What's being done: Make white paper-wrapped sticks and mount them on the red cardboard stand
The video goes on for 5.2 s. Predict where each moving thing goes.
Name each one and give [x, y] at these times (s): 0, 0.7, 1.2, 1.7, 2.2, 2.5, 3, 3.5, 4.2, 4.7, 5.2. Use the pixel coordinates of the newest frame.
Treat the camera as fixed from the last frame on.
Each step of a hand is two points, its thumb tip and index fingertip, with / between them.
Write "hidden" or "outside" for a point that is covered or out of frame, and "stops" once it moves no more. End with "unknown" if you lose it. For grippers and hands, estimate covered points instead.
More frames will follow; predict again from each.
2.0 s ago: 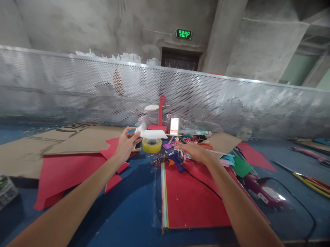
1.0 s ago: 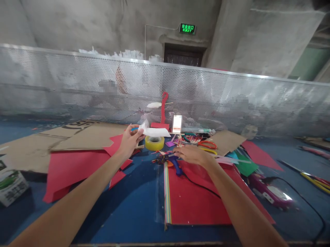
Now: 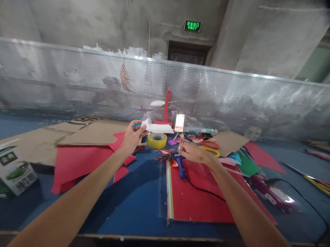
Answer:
white paper-wrapped stick: [160, 128] [159, 128] [154, 123] [147, 118] [154, 132] [161, 147] [162, 141] [166, 143] [168, 149] [166, 146] [168, 147]
blue hot glue gun: [178, 160] [180, 159] [184, 153] [182, 132] [187, 133] [190, 130] [192, 130] [186, 135] [184, 134] [184, 135] [189, 134]
left hand: [147, 125]/[142, 123] [146, 125]/[141, 123] [140, 122]/[136, 122] [133, 120]/[128, 121] [144, 128]/[145, 122] [152, 137]/[156, 129] [152, 134]/[153, 128] [156, 136]/[156, 130] [157, 141]/[158, 134] [156, 138]/[157, 132] [159, 137]/[157, 133]
right hand: [180, 151]/[182, 155] [176, 164]/[193, 173] [180, 160]/[190, 165] [182, 142]/[183, 141] [184, 139]/[184, 134] [186, 134]/[186, 135] [193, 129]/[189, 132] [182, 137]/[179, 143] [181, 137]/[184, 147] [182, 137]/[183, 146] [184, 137]/[184, 144]

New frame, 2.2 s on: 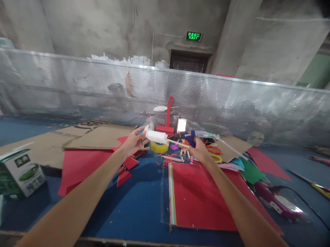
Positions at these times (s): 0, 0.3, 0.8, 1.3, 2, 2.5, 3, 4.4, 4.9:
white paper-wrapped stick: [157, 137] [164, 151] [164, 146] [169, 147] [171, 154] stops
left hand: [148, 133]/[149, 127] [155, 141]/[159, 134] [155, 138]/[156, 133] [159, 141]/[159, 135] [160, 146]/[161, 139] [159, 142]/[159, 137] stops
right hand: [186, 144]/[186, 139] [188, 139]/[188, 140] [195, 135]/[191, 137] [185, 142]/[181, 148] [183, 142]/[186, 152] [184, 142]/[185, 151] [186, 142]/[187, 149] [186, 137]/[188, 150] [185, 138]/[187, 151]

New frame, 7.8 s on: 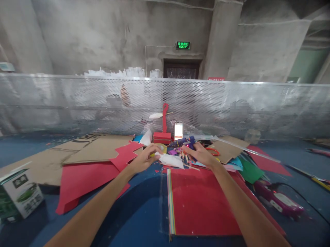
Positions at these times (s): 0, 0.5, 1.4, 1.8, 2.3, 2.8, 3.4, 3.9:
white paper-wrapped stick: [171, 161] [171, 160] [171, 161] [171, 161] [171, 161] [171, 160] [171, 159] [163, 143]
blue hot glue gun: [186, 142] [183, 143] [179, 146] [180, 145] [182, 144] [184, 144] [191, 144] [178, 154]
left hand: [160, 156]/[162, 155] [160, 155]/[162, 153] [162, 156]/[162, 150] [161, 156]/[161, 150] [161, 155]/[157, 151] [161, 154]/[158, 151] [160, 153]/[158, 151] [150, 142]/[148, 142]

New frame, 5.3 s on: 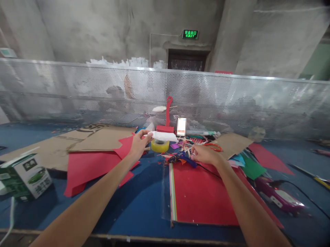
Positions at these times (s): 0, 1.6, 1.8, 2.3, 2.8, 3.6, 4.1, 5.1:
white paper-wrapped stick: [164, 137] [179, 143] [180, 143] [179, 143] [179, 143] [180, 142] [178, 144] [188, 135]
left hand: [152, 134]/[150, 134] [163, 149]/[163, 149] [166, 160]/[166, 159] [167, 167]/[169, 166] unknown
right hand: [193, 157]/[193, 154] [184, 143]/[184, 147] [185, 142]/[185, 147] [184, 142]/[185, 146] [184, 143]/[185, 146] [184, 140]/[183, 145] [181, 141]/[180, 147] [191, 133]/[187, 136]

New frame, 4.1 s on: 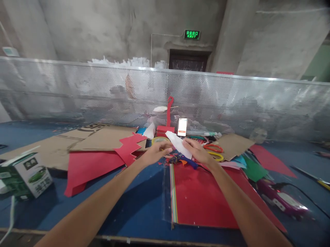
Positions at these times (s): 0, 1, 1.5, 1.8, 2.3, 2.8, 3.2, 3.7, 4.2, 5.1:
white paper-wrapped stick: [178, 144] [189, 135] [185, 136] [175, 143] [180, 142] [186, 139] [190, 143] [200, 139] [199, 140] [172, 132]
left hand: [173, 150]/[176, 148] [161, 155]/[162, 158] [158, 147]/[165, 139] [172, 146]/[174, 138] [175, 150]/[176, 140] [175, 149]/[173, 156] [176, 154]/[174, 159] [156, 141]/[158, 141] [166, 149]/[162, 146] [162, 135]/[164, 137]
right hand: [182, 141]/[181, 147] [192, 134]/[188, 136] [189, 135]/[185, 139] [178, 144]/[176, 145] [178, 142]/[177, 140] [185, 144]/[185, 135] [186, 139]/[184, 138] [194, 136]/[193, 134] [193, 134]/[193, 135] [169, 139]/[168, 137]

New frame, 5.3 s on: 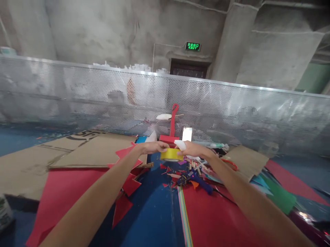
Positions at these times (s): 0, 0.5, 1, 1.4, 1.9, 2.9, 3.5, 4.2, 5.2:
white paper-wrapped stick: [180, 145] [179, 143] [175, 145] [179, 147] [179, 147] [173, 147] stops
yellow tape roll: [172, 154] [172, 155] [172, 155] [173, 158] [173, 159] [169, 159] stops
left hand: [169, 153]/[169, 153] [170, 151]/[167, 155] [169, 154]/[166, 154] [165, 159]/[168, 157] [167, 161]/[169, 159] [165, 160]/[166, 158] [171, 156]/[165, 159] [168, 157]/[165, 157] [167, 158]/[167, 160]
right hand: [177, 155]/[176, 152] [174, 153]/[174, 151] [171, 154]/[173, 152] [176, 158]/[174, 154] [176, 158]/[175, 155] [169, 157]/[171, 155] [169, 156]/[173, 155] [172, 157]/[173, 155] [171, 159]/[171, 156]

